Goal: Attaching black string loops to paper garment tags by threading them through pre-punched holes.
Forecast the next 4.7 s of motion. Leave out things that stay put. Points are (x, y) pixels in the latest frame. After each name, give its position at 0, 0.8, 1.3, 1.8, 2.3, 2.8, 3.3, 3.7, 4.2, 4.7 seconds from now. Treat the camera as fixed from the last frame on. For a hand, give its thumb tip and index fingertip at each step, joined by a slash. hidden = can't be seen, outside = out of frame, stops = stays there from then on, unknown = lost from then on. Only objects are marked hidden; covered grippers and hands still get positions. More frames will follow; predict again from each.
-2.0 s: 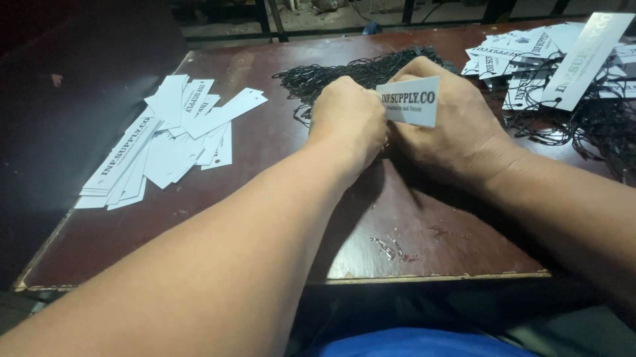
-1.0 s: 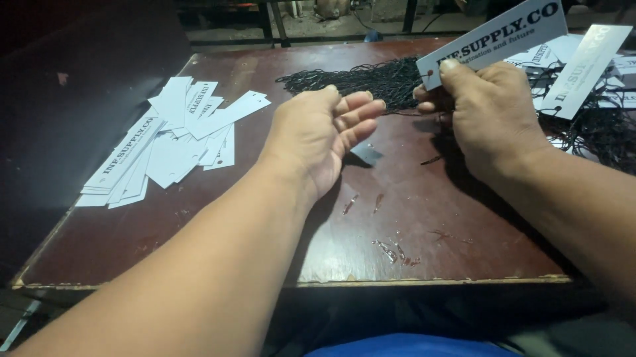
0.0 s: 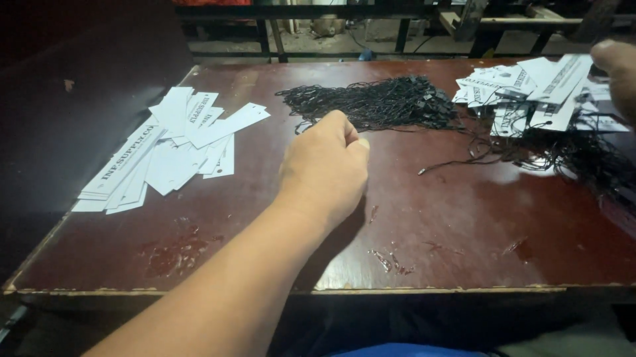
black string loop: hidden hidden hidden (439, 130) (446, 127) (452, 120) (452, 111) (434, 110) (409, 133) (412, 141)
left hand: (355, 143)/(353, 155) (355, 144)/(354, 159) (354, 143)/(355, 158) (356, 143)/(354, 157) (396, 158)/(390, 147) (404, 133)/(408, 125) (360, 115)/(379, 104) (349, 110)/(359, 104) (403, 128)/(403, 148) (412, 128)/(409, 158)
right hand: (587, 43)/(582, 58) (458, 126)/(465, 129) (481, 115)/(485, 112) (467, 129)/(460, 130) (467, 112)/(472, 109) (496, 98)/(495, 98) (542, 86)/(540, 86) (513, 84)/(509, 93) (418, 134)/(421, 122) (409, 147)/(417, 142)

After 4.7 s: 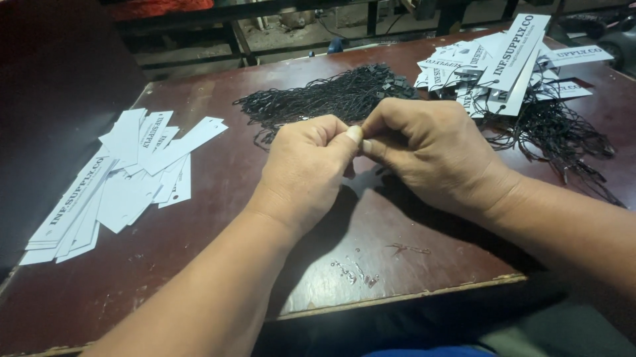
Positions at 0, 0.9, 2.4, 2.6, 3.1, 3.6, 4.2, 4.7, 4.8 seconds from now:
white printed paper tag: (72, 198) (72, 198) hidden hidden (109, 159) (131, 172) (119, 186) (115, 204) (114, 204)
black string loop: (361, 142) (363, 146) (368, 129) stops
left hand: (359, 129)/(359, 161) (356, 138)/(353, 162) (119, 179)/(99, 182) (96, 166)/(79, 169) (93, 166)/(93, 171) (151, 186)/(106, 198) (139, 183)/(125, 179) (152, 194)/(122, 188) (145, 187)/(127, 177)
right hand: (359, 148)/(366, 142) (360, 147)/(370, 152) (370, 126)/(373, 142) stops

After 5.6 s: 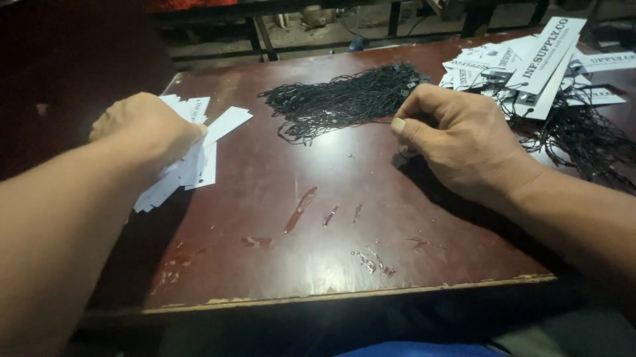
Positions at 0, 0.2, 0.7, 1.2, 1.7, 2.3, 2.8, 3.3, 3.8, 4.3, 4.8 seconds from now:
white paper tag: (177, 105) (176, 105) (177, 96) (173, 96) (262, 137) (318, 129) (344, 121) (348, 179) (345, 181) (341, 182) (339, 172)
black string loop: (392, 124) (392, 124) (390, 126) (389, 125) (389, 125) (373, 140) (367, 133) (368, 131) (365, 132) stops
left hand: (200, 135)/(164, 140) (207, 137)/(151, 129) (185, 126)/(163, 135) (190, 125)/(180, 84) (270, 138)/(275, 138) (294, 148)/(329, 114) (360, 135)/(350, 160) (364, 126)/(377, 132) (362, 123)/(368, 134) (355, 128)/(365, 138) (351, 118)/(361, 134)
right hand: (395, 123)/(397, 138) (396, 123)/(398, 136) (395, 124)/(397, 138) (392, 123)/(394, 138) (391, 129)/(393, 138) (374, 145)/(381, 145) (364, 127)/(365, 141) (364, 126)/(365, 140) (362, 133)/(373, 142) (367, 133)/(367, 144) (371, 124)/(365, 139)

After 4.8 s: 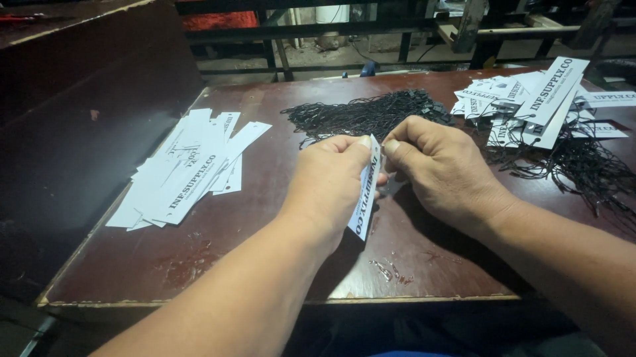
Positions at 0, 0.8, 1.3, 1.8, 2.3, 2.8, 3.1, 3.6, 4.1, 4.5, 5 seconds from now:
white paper tag: (366, 188) (369, 186) (399, 133) (395, 98) (421, 82) (496, 60) (525, 53) (529, 84) (534, 114) stops
black string loop: (383, 149) (378, 155) (366, 177) (379, 161) (373, 140) (385, 144) (458, 130) hidden hidden hidden hidden
left hand: (371, 139)/(380, 154) (379, 147)/(368, 154) (363, 158)/(369, 165) (371, 159)/(380, 165) (316, 121)/(331, 126) (311, 141)/(313, 160) (362, 168)/(357, 185) (356, 170)/(355, 184) stops
right hand: (389, 146)/(383, 159) (378, 154)/(382, 167) (365, 169)/(383, 183) (390, 142)/(378, 159) (404, 124)/(412, 151) (460, 103)/(455, 123) (484, 95)/(486, 110) (508, 92)/(500, 91) (444, 142)/(434, 137) (436, 143)/(435, 150) (437, 142)/(450, 152)

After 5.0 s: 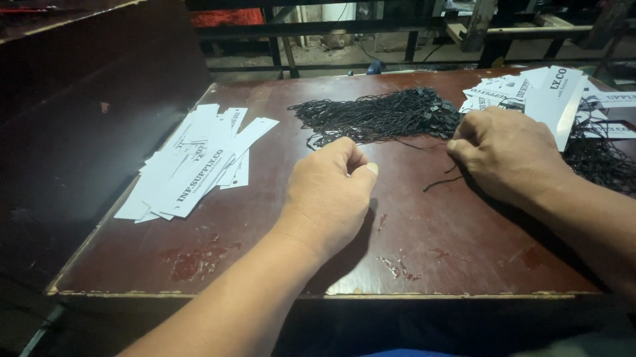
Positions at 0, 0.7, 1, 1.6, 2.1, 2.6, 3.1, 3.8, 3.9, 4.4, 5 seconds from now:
white printed paper tag: (201, 177) (201, 177) (201, 177) (201, 177) (201, 177) (201, 177) (201, 177) (201, 177) (201, 177) (213, 157) (187, 128)
black string loop: (422, 148) (444, 141) (433, 143) (448, 131) (418, 138) (407, 141) (405, 144) (378, 162) (380, 162) (382, 148) (382, 150)
left hand: (366, 167)/(367, 184) (409, 177)/(413, 156) (413, 169)/(428, 156) (401, 183)/(409, 151) (365, 139)/(376, 136) (350, 142)/(352, 156) (349, 153)/(354, 150) (370, 152)/(371, 137) (371, 152)/(374, 137) (228, 160)/(187, 154) (174, 121)/(174, 126)
right hand: (446, 140)/(458, 150) (481, 134)/(464, 136) (437, 147)/(429, 135) (478, 118)/(480, 138) (467, 123)/(468, 140) (460, 123)/(466, 139) (457, 128)/(464, 143) (383, 168)/(372, 167) (384, 169)/(375, 172) (387, 144)/(388, 165) (386, 148)/(389, 166)

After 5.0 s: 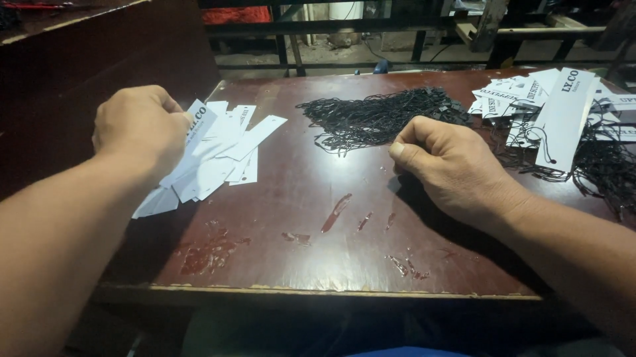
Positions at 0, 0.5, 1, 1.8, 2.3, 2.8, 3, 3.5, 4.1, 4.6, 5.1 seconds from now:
white printed paper tag: (197, 124) (202, 124) (205, 114) (306, 145) (216, 127) (181, 118) (209, 115) (325, 127) (375, 178) (384, 174) (396, 183)
black string loop: (390, 149) (389, 147) (388, 147) (385, 143) (380, 154) (379, 156) (382, 153) (385, 149) (390, 143) (397, 147) (391, 147)
left hand: (184, 117)/(183, 122) (207, 111)/(196, 114) (197, 93)/(208, 96) (300, 141)/(304, 141) (224, 115)/(209, 120) (179, 118)/(180, 121) (202, 122)/(194, 92) (305, 127)/(298, 137) (372, 169)/(381, 141) (398, 151)/(411, 150) (385, 140)/(398, 161)
right hand: (393, 147)/(396, 165) (393, 146)/(396, 164) (393, 145)/(395, 163) (388, 141)/(386, 158) (382, 151)/(383, 169) (380, 152)/(384, 171) (383, 150)/(385, 168) (387, 144)/(387, 156) (391, 141)/(390, 155) (399, 149)/(396, 154) (398, 145)/(396, 156)

